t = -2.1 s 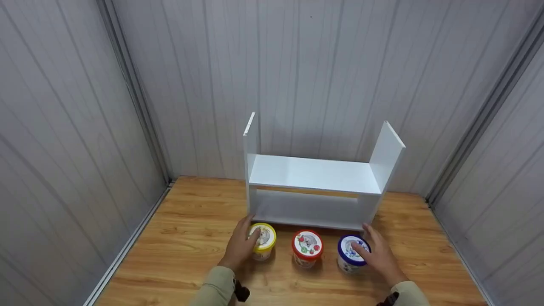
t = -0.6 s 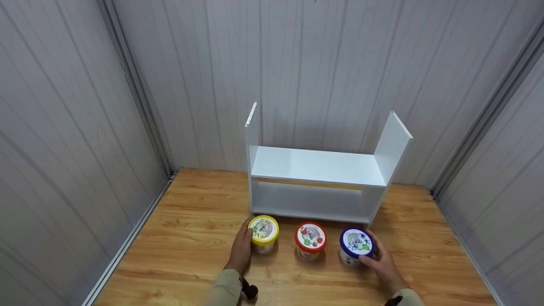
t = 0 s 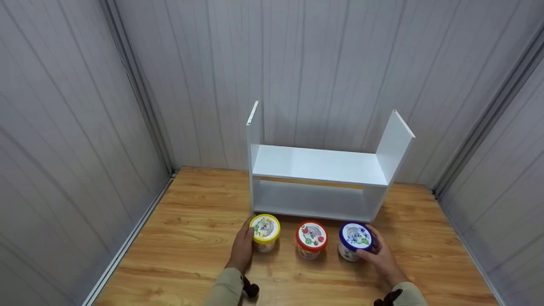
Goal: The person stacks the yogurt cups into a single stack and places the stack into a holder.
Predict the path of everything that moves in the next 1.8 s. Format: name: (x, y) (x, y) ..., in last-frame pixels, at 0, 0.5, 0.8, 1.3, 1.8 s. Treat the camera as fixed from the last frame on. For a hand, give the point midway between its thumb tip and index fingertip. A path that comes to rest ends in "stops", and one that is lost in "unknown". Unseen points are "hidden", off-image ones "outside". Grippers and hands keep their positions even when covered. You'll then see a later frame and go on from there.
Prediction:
yogurt cup with blue lid: (354, 241) (350, 224) (346, 215) (334, 206) (315, 204)
right hand: (359, 234) (355, 218) (351, 210) (338, 199) (319, 198)

